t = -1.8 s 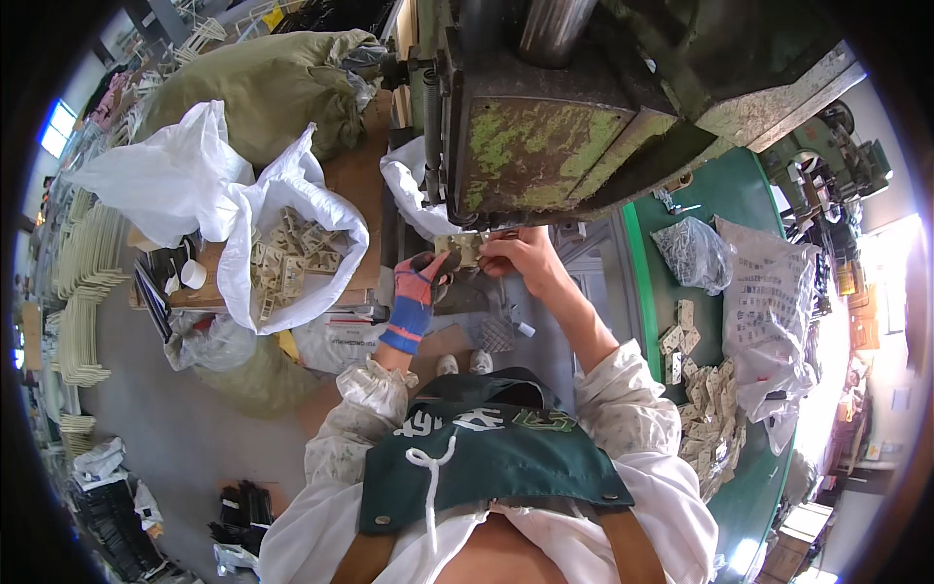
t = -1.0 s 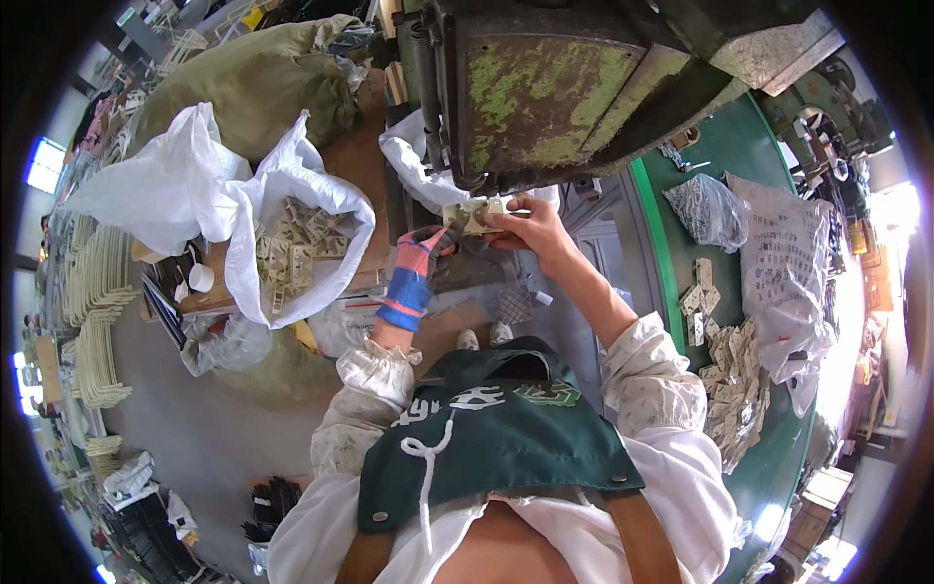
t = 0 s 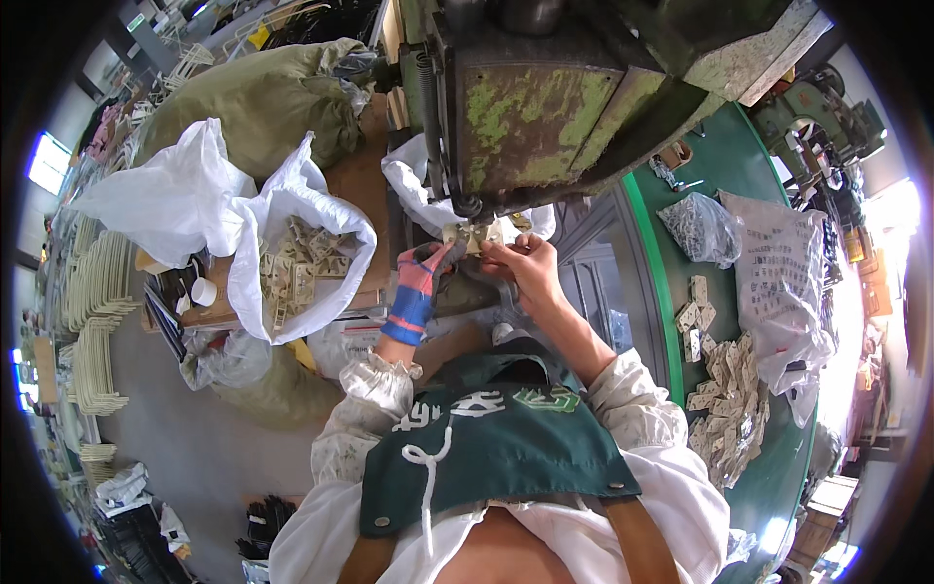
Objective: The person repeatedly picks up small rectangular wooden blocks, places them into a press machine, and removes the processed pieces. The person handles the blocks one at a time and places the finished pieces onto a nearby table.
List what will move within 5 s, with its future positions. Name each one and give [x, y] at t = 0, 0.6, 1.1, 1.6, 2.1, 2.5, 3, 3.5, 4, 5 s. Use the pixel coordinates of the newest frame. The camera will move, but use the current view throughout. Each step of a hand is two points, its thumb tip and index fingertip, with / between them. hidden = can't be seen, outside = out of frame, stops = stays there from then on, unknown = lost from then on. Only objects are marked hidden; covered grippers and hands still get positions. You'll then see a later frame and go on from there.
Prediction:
cream perforated rectangular plate: [474, 237] [483, 234] [491, 236] [495, 226] [494, 227] [489, 236] [495, 227] [374, 250] hidden hidden
cream perforated rectangular plate: [687, 317] [687, 317] [687, 317] [687, 317] [687, 317] [687, 317] [687, 317] [687, 317] [696, 313] [472, 296]
left hand: [449, 243]/[455, 247] [459, 241]/[465, 250] [455, 263]/[462, 244] [457, 233]/[459, 240] [466, 236]/[469, 241] [465, 242]/[468, 249] [468, 242]/[467, 245] [369, 286]/[381, 276] [399, 291]/[412, 284] [450, 309]/[448, 304]
right hand: [491, 243]/[519, 244] [503, 234]/[515, 239] [509, 231]/[526, 239] [515, 224]/[527, 225] [520, 216]/[519, 212] [517, 223]/[520, 222] [514, 221]/[527, 217] [565, 289]/[564, 285] [688, 320]/[689, 321] [521, 215]/[517, 212]

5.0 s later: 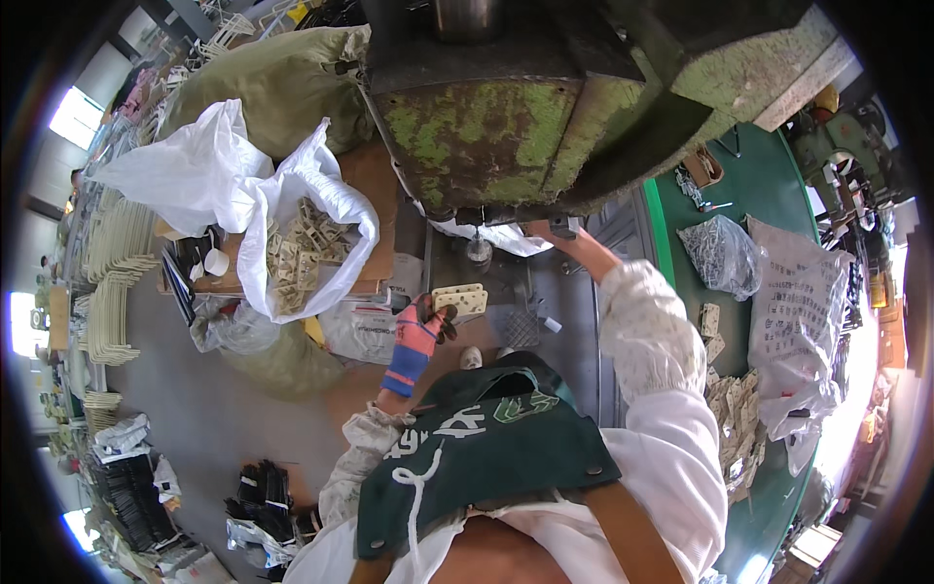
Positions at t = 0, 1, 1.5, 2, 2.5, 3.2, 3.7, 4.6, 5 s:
cream perforated rectangular plate: [460, 301] [478, 238] [491, 240] [487, 248] [490, 245] [484, 243] [480, 242] [484, 240] [488, 242]
left hand: [445, 307]/[445, 302] [462, 246]/[471, 250] [475, 247]/[484, 261] [452, 240]/[462, 255] [458, 238]/[469, 253] [465, 238]/[476, 255] [467, 239]/[477, 256] [469, 242]/[475, 258] [478, 246]/[467, 252]
right hand: [534, 219]/[531, 215] [517, 238]/[517, 229] [526, 226]/[524, 223] [520, 229]/[516, 210] [544, 208]/[540, 206] [547, 222]/[541, 216] [509, 247]/[504, 236] [511, 234]/[515, 232] [500, 234]/[499, 236]

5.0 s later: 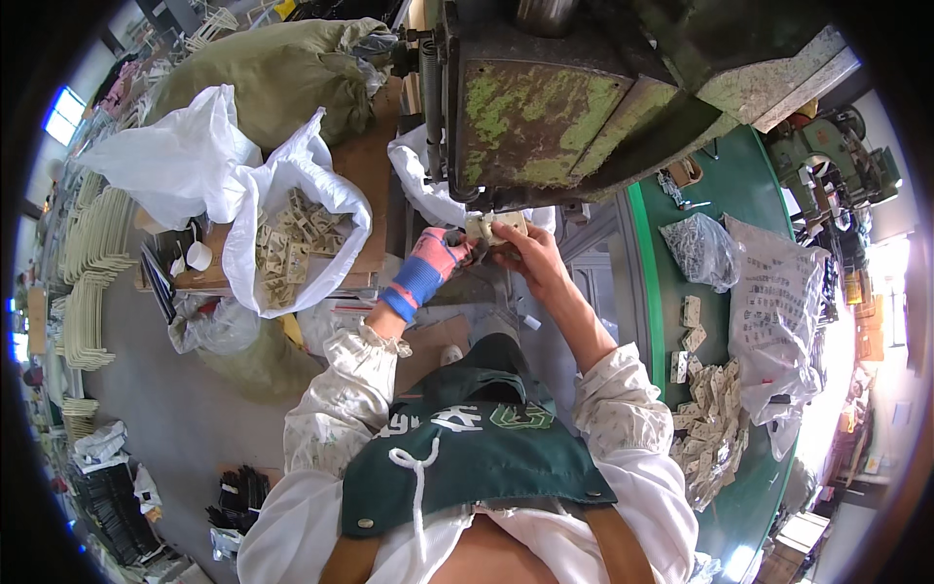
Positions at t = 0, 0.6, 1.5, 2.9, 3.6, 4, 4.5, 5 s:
cream perforated rectangular plate: [496, 229] [495, 234] [494, 236] [453, 256] [454, 250] [449, 250] [443, 246] [465, 228]
left hand: [475, 238]/[463, 245] [461, 236]/[464, 241] [461, 232]/[455, 233] [424, 264]/[433, 269] [425, 259]/[436, 265] [423, 258]/[432, 266] [418, 263]/[427, 262] [436, 240]/[444, 239]
right hand: [499, 226]/[496, 228] [493, 229]/[494, 228] [523, 227]/[513, 237] [520, 212]/[516, 212] [515, 222]/[514, 213] [520, 217]/[523, 214] [497, 235]/[494, 222] [500, 263]/[491, 246]

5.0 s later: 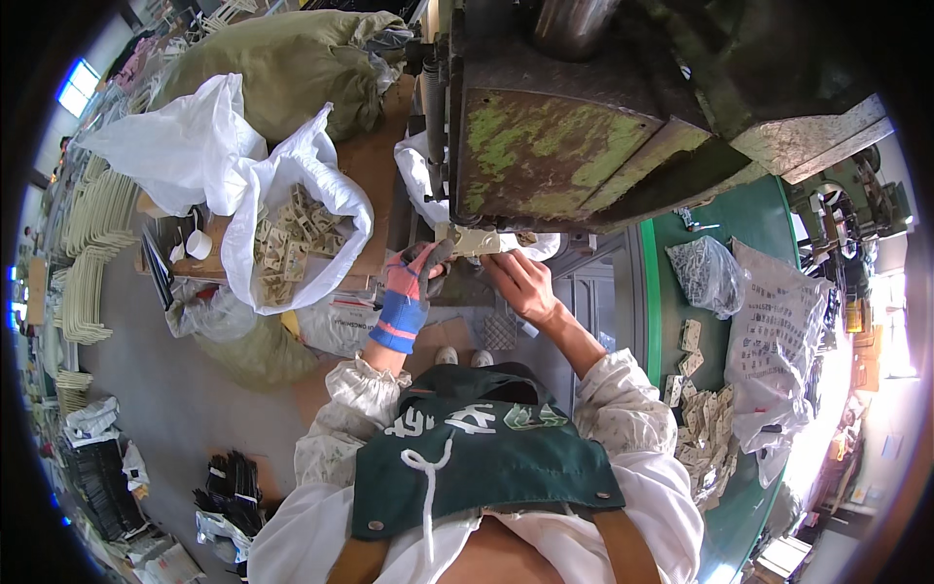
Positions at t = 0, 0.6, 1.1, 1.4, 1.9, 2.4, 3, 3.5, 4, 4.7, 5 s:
right hand: [500, 278]/[492, 261] [509, 236]/[505, 236] [529, 229]/[531, 218] [538, 230]/[536, 226] [517, 254]/[515, 243] [497, 239]/[499, 234] [509, 240]/[516, 238] [489, 254]/[508, 247] [487, 252]/[511, 245] [488, 250]/[503, 248] [486, 253]/[516, 257]

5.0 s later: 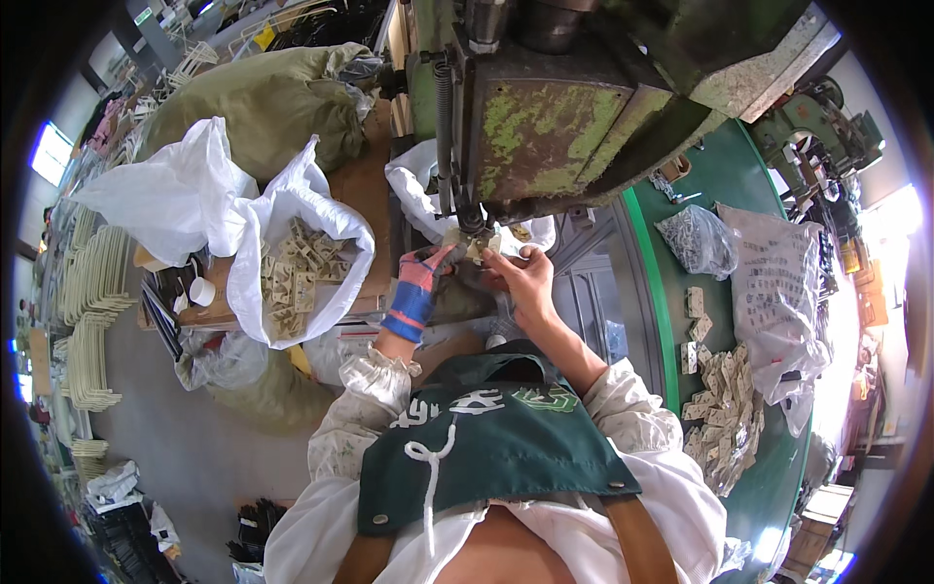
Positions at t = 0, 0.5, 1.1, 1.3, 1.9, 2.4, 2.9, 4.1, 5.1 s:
cream perforated rectangular plate: [473, 244] [484, 233] [485, 238] [484, 240] [493, 241] [491, 237] [494, 241] [490, 243] [485, 260]
left hand: [447, 248]/[451, 247] [453, 239]/[463, 237] [456, 252]/[465, 248] [457, 254]/[467, 252] [458, 245]/[459, 250] [461, 256]/[467, 243] [474, 254]/[484, 257] [472, 253]/[471, 253] [459, 279]/[454, 269]
right hand: [490, 251]/[518, 251] [502, 234]/[527, 237] [500, 240]/[514, 241] [504, 244]/[513, 244] [510, 243]/[523, 247] [519, 240]/[523, 228] [525, 236]/[526, 230] [520, 238]/[519, 235] [516, 272]/[514, 249]

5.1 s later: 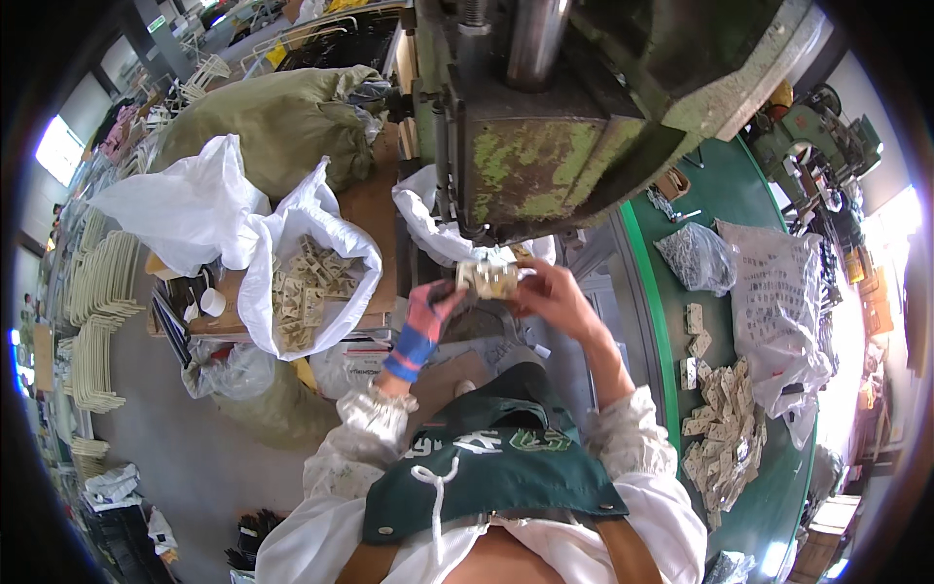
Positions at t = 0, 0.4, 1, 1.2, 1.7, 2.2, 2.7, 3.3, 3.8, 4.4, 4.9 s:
cream perforated rectangular plate: [487, 280] [397, 334] hidden hidden hidden hidden hidden hidden hidden hidden hidden
cream perforated rectangular plate: [695, 318] [695, 318] [696, 317] [673, 297] [518, 323] [492, 309] [490, 311] [452, 296] [454, 264] [507, 258] [513, 258]
left hand: [463, 298]/[459, 288] [366, 359]/[345, 348] [411, 325]/[402, 302] [480, 340]/[481, 321] [488, 333]/[486, 334] [465, 324]/[467, 320] [457, 320]/[456, 305] [425, 306]/[438, 301] [429, 272]/[444, 271] [483, 277]/[473, 272] [474, 264]/[484, 284]
right hand: [516, 291]/[515, 270] [451, 324]/[443, 308] [690, 328]/[700, 321] [663, 313]/[673, 299] [517, 257]/[518, 255] [534, 257]/[528, 254] [506, 266]/[506, 254] [506, 276]/[496, 260] [504, 290]/[495, 275] [516, 256]/[518, 254] [521, 252]/[519, 239]

